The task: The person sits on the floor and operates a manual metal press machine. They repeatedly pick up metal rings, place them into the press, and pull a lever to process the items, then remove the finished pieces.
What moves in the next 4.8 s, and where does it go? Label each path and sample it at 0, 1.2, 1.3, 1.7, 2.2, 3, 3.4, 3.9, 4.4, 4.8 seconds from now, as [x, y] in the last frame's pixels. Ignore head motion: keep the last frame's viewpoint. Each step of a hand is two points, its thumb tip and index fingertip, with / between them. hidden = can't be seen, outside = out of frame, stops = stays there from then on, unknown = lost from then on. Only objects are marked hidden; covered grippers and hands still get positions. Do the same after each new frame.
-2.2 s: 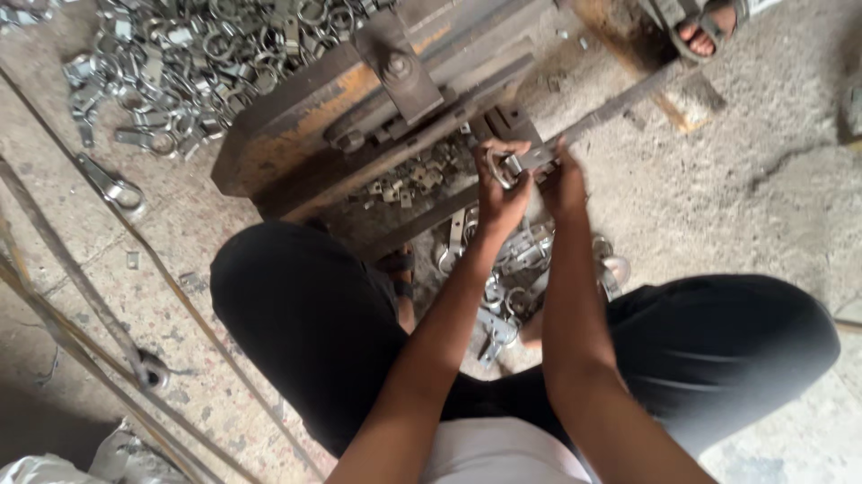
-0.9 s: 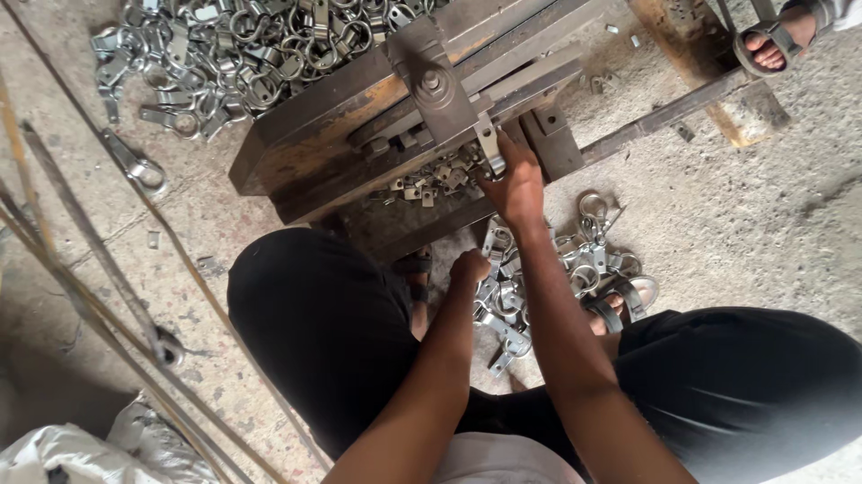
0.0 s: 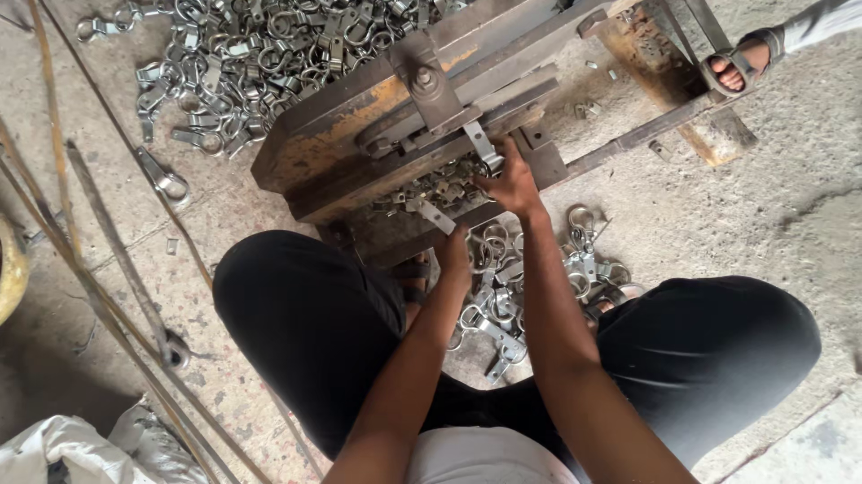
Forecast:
metal ring with perforated strap: [490, 157] [480, 142] [479, 141] [483, 140] [684, 139] hidden hidden hidden hidden hidden
metal ring with perforated strap: [447, 226] [464, 205] [464, 204] [465, 205] [480, 196] [500, 148] [482, 158] [488, 168] [517, 158] [507, 150]
left hand: [466, 223]/[463, 222] [479, 214]/[466, 198] [479, 214]/[467, 198] [478, 211]/[467, 198] [498, 209]/[480, 186] [513, 192]/[486, 160] [485, 181]/[468, 167] [490, 178]/[484, 171] [517, 159]/[514, 158] [505, 146]/[512, 148]
right hand: [471, 177]/[491, 132] [461, 153]/[478, 119] [461, 154]/[480, 119] [469, 153]/[482, 119] [666, 140]/[671, 134] [490, 159]/[495, 132] [474, 164]/[488, 137] [478, 218]/[487, 201] [537, 206]/[541, 201] [479, 259]/[513, 232]

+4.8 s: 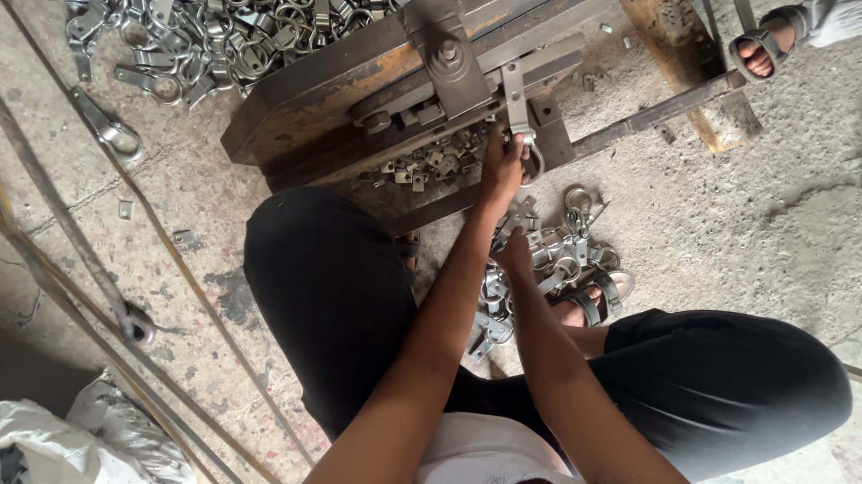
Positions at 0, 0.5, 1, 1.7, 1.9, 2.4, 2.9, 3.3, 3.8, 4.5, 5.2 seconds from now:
metal ring with perforated strap: [521, 132] [492, 130] [499, 125] hidden hidden hidden hidden hidden hidden hidden hidden
metal ring with perforated strap: [513, 231] [505, 227] [540, 231] [549, 171] [550, 139] [514, 130] [496, 141] [503, 137] [527, 106] [494, 121] [499, 119]
left hand: [520, 127]/[525, 128] [488, 121]/[491, 127] [493, 114]/[499, 118] [549, 173]/[522, 102] [517, 205]/[520, 186] [471, 208]/[456, 198] [466, 249]/[453, 243] [471, 258]/[458, 240] [466, 265]/[454, 258] [481, 252]/[475, 234] [501, 194]/[496, 179]
right hand: [477, 247]/[515, 219] [480, 243]/[519, 212] [547, 205]/[533, 201] [532, 174]/[557, 159] [531, 152]/[554, 123] [501, 146]/[520, 110] [485, 156]/[503, 119] [489, 157]/[508, 120] [507, 120]/[532, 98] [475, 130]/[496, 90] [486, 128]/[502, 84]

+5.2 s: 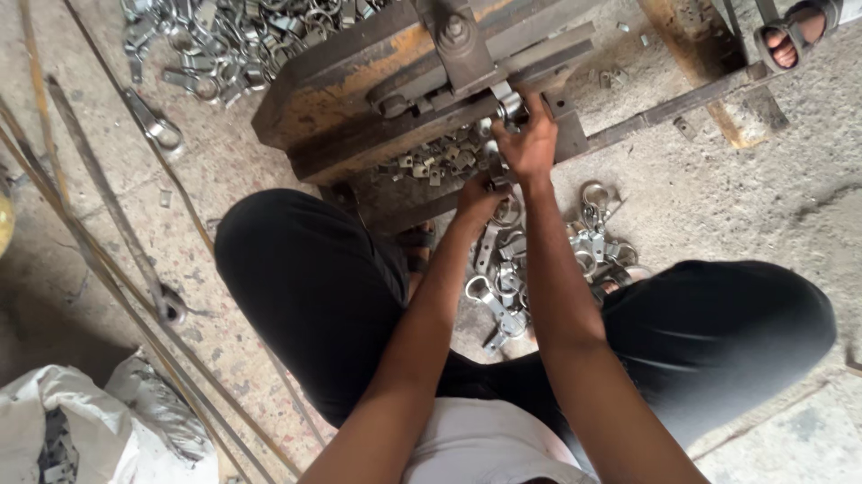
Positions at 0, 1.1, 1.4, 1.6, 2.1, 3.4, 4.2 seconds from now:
metal ring with perforated strap: [496, 172] [516, 115] [512, 127] [517, 134] [525, 119] [547, 111] [508, 111]
left hand: [515, 184]/[510, 170] [531, 121]/[523, 108] [523, 127]/[512, 117] [521, 129]/[516, 124] [529, 121]/[525, 125] [544, 113]/[542, 100] [503, 95]/[510, 92]
right hand: [497, 115]/[513, 72] [530, 116]/[524, 99] [524, 115]/[514, 96] [548, 108]/[525, 105] [464, 230]/[489, 206] [499, 212]/[505, 214] [582, 208]/[573, 210]

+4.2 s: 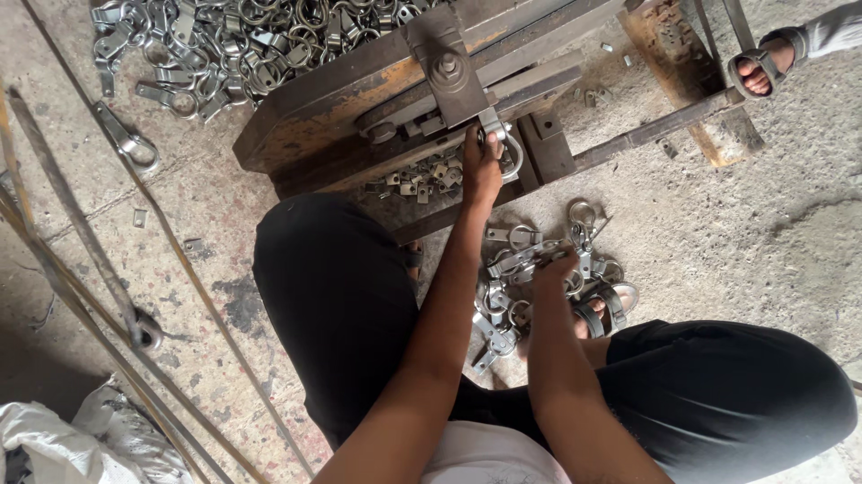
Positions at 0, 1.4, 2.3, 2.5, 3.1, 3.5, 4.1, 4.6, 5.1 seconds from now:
metal ring with perforated strap: [550, 257] [548, 197] [526, 131] [526, 143] [496, 146] [495, 152] [502, 152] [501, 152] [527, 141]
metal ring with perforated strap: hidden hidden hidden hidden hidden hidden [576, 250] [598, 227] [516, 251]
left hand: [494, 122]/[500, 118] [493, 125]/[497, 123] [524, 165]/[535, 164] [509, 208]/[497, 203] [500, 152]/[492, 146] [500, 156]/[498, 144] [513, 152]/[485, 144] [517, 150]/[506, 140] [535, 140]/[518, 124]
right hand: [572, 231]/[563, 233] [521, 202]/[540, 181] [513, 145]/[533, 125] [499, 153]/[532, 122] [490, 152]/[499, 121] [489, 158]/[499, 115] [544, 231]/[567, 229] [614, 216]/[594, 202] [499, 233]/[511, 229]

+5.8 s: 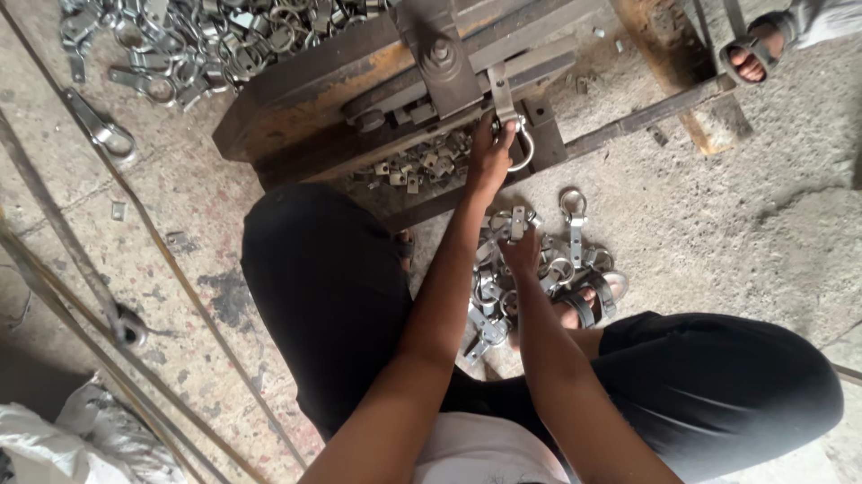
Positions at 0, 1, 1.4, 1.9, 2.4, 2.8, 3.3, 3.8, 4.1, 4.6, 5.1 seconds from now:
metal ring with perforated strap: [509, 121] [493, 114] [491, 112] [491, 111] [494, 113] [492, 115] [508, 140] [526, 116] hidden hidden hidden
metal ring with perforated strap: [519, 233] [591, 189] [530, 210] [532, 217] [521, 242] [534, 241] [542, 239] [558, 147] [523, 129] [489, 120] [490, 133]
left hand: [515, 118]/[509, 112] [487, 105]/[485, 97] [490, 102]/[488, 98] [491, 94]/[488, 87] [502, 78]/[502, 85] [500, 81]/[497, 88] [526, 110]/[505, 99] [556, 100]/[552, 99] [504, 118]/[498, 112] [504, 121]/[498, 117] [492, 127]/[493, 126]
right hand: [492, 231]/[526, 208] [577, 166]/[596, 166] [499, 210]/[517, 206] [505, 215]/[520, 208] [496, 238]/[522, 229] [513, 234]/[536, 229] [549, 217]/[568, 215] [539, 142]/[563, 124] [503, 129]/[532, 104] [500, 126]/[504, 101] [493, 170]/[490, 111]

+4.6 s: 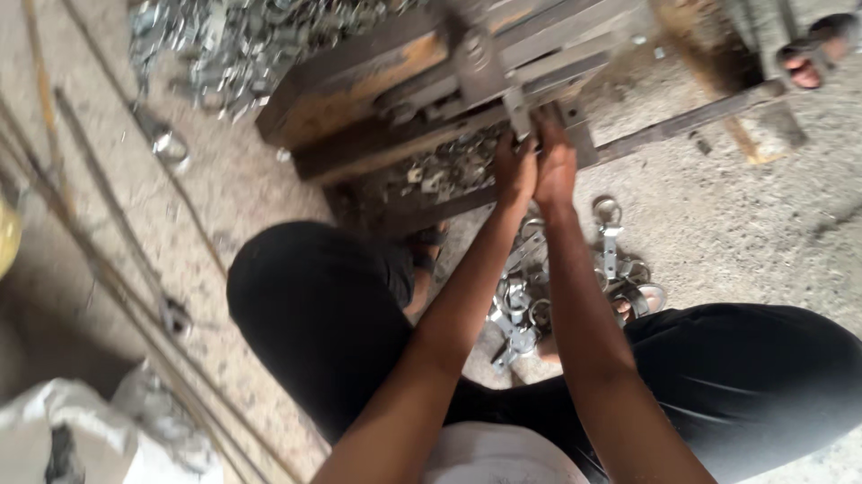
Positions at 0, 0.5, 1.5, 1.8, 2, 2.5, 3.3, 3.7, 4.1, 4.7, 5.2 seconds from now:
metal ring with perforated strap: [521, 126] [522, 139] [525, 137] [525, 133] [527, 136] [540, 135] [518, 122] [515, 122] [524, 113] stops
metal ring with perforated strap: hidden hidden [528, 231] [540, 229] [567, 227] [534, 217] [570, 221] hidden hidden hidden hidden
left hand: [536, 127]/[530, 123] [524, 134]/[525, 132] [545, 130]/[524, 122] [544, 127]/[527, 124] [547, 129]/[517, 120] [558, 140]/[534, 114] [530, 113]/[512, 104] [526, 111]/[510, 102] [533, 102]/[518, 101] stops
right hand: [532, 132]/[537, 108] [525, 175]/[523, 118] [504, 225]/[512, 209] [522, 209]/[523, 213] [555, 212]/[564, 215] [526, 212]/[552, 193] [553, 213]/[588, 198] [517, 217]/[541, 188] [505, 229]/[526, 201] [479, 241]/[502, 213] [483, 257]/[519, 231]

